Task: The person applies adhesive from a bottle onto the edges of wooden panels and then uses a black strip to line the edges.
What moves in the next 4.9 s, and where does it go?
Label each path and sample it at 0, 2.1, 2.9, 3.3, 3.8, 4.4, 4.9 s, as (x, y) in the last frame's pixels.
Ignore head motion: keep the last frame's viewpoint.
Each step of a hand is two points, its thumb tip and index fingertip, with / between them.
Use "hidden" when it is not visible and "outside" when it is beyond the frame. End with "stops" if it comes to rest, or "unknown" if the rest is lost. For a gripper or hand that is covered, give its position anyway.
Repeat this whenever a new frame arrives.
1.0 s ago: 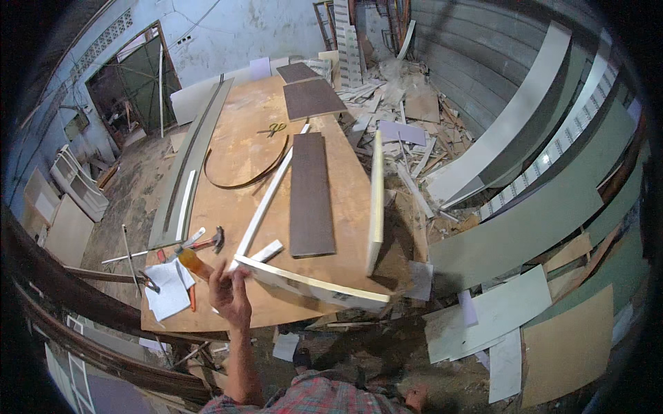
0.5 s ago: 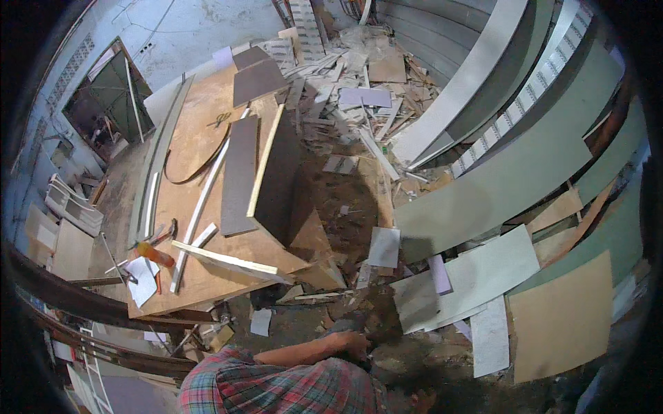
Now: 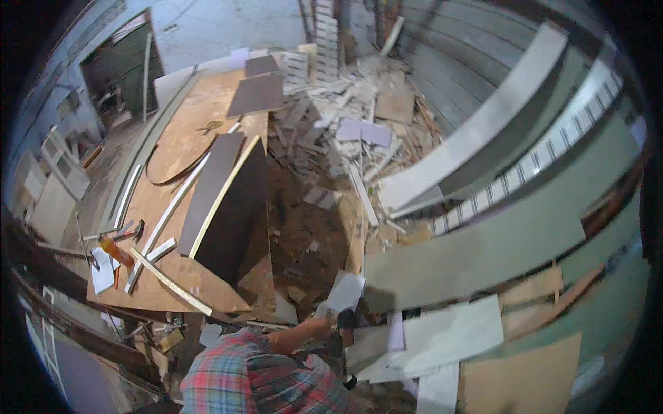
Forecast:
left hand: (328, 332)/(326, 330) (304, 77)/(302, 77) (295, 75)/(292, 77) (288, 65)/(286, 66) (262, 70)/(256, 71) (260, 71)/(258, 72) (252, 60)/(249, 60)
right hand: (374, 377)/(375, 375) (356, 140)/(358, 143) (341, 88)/(342, 90) (335, 77)/(335, 78) (316, 69)/(317, 71) (279, 58)/(279, 59) (281, 67)/(279, 69)

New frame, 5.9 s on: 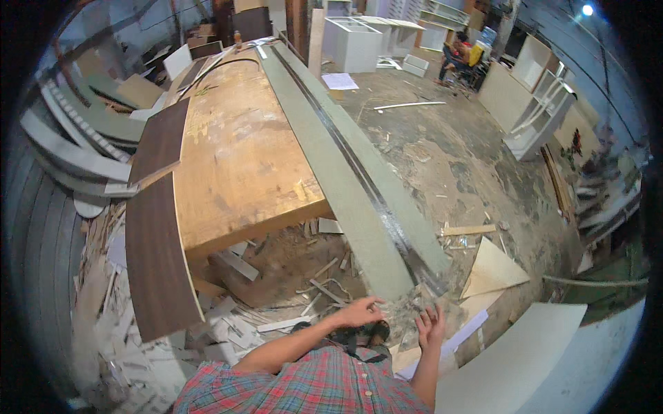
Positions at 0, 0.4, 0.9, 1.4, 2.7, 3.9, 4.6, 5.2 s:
long black edge strip: (345, 166) (345, 166) (349, 165) (352, 170) (306, 158) (233, 154) (156, 194) (289, 310)
long black edge strip: (351, 164) (351, 164) (357, 161) (351, 158) (352, 163) (330, 122) stops
left hand: (384, 315)/(383, 303) (417, 276)/(399, 274) (415, 270)/(413, 269) (400, 268)/(405, 263) (328, 247)/(305, 252) (236, 170)/(235, 171) (257, 378)/(234, 351) outside
right hand: (441, 312)/(435, 307) (430, 282)/(425, 273) (437, 278)/(431, 268) (430, 287)/(427, 278) (424, 291)/(422, 283) (375, 248)/(379, 225) (328, 232)/(314, 228) (289, 229)/(286, 236)

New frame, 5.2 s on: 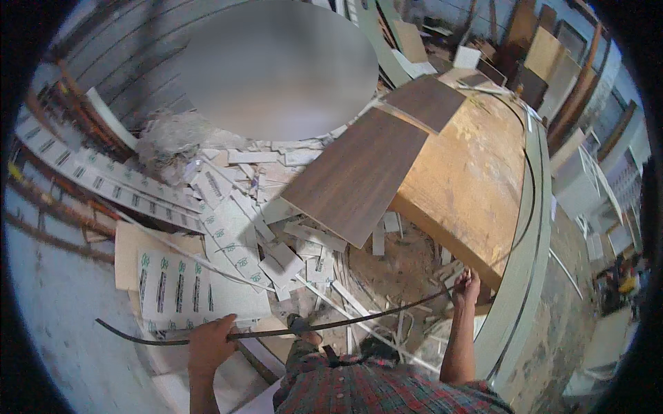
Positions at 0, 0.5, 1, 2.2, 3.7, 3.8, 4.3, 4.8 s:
long black edge strip: (404, 307) (354, 245) (416, 154) (292, 122) (420, 38) (439, 38) (415, 106) (358, 108)
left hand: (235, 335)/(233, 320) (149, 198)/(149, 184) (195, 114)/(199, 108) (243, 99)/(246, 96) (431, 63)/(435, 60) (445, 62)/(449, 59) (435, 90)/(442, 87) (357, 108)/(359, 117)
right hand: (474, 269)/(469, 270) (462, 236)/(457, 235) (440, 206)/(438, 204) (405, 158)/(442, 162) (135, 256)/(138, 264) (137, 237)/(140, 243) (265, 131)/(270, 131) (332, 115)/(333, 118)

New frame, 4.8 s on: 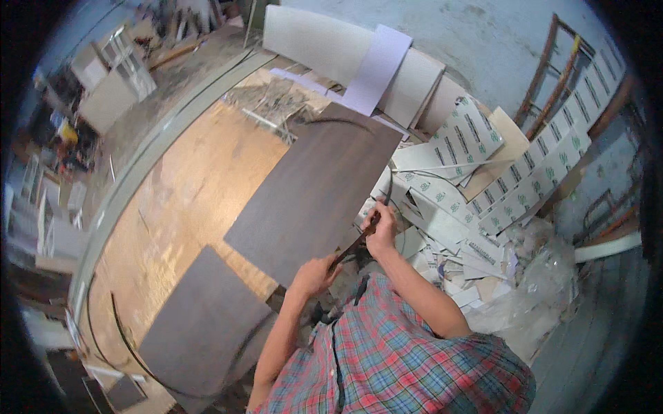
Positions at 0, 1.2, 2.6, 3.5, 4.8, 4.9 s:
long black edge strip: (338, 262) (263, 299) (392, 187) (400, 175) stops
left hand: (340, 270)/(335, 255) (135, 370)/(129, 360) (394, 141)/(397, 136) (396, 145)/(393, 145) stops
right hand: (383, 200)/(380, 205) (443, 153)/(437, 156) (398, 157)/(394, 158) (394, 156)/(391, 156) stops

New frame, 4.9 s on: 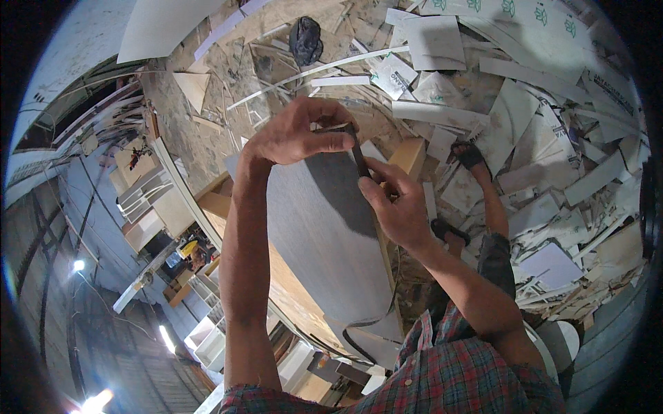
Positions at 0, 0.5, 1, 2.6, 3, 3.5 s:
long black edge strip: (396, 285) (396, 287) (391, 304) (413, 324) (407, 324) (406, 324)
left hand: (350, 146)/(348, 129) (352, 142)/(350, 127) (329, 206)/(310, 167) (416, 341)/(414, 334) (412, 340)/(409, 331) (410, 338)/(407, 328)
right hand: (363, 184)/(365, 161) (358, 189)/(364, 163) (358, 206)/(364, 172) (405, 319)/(409, 305) (403, 321)/(412, 306) (400, 324)/(410, 307)

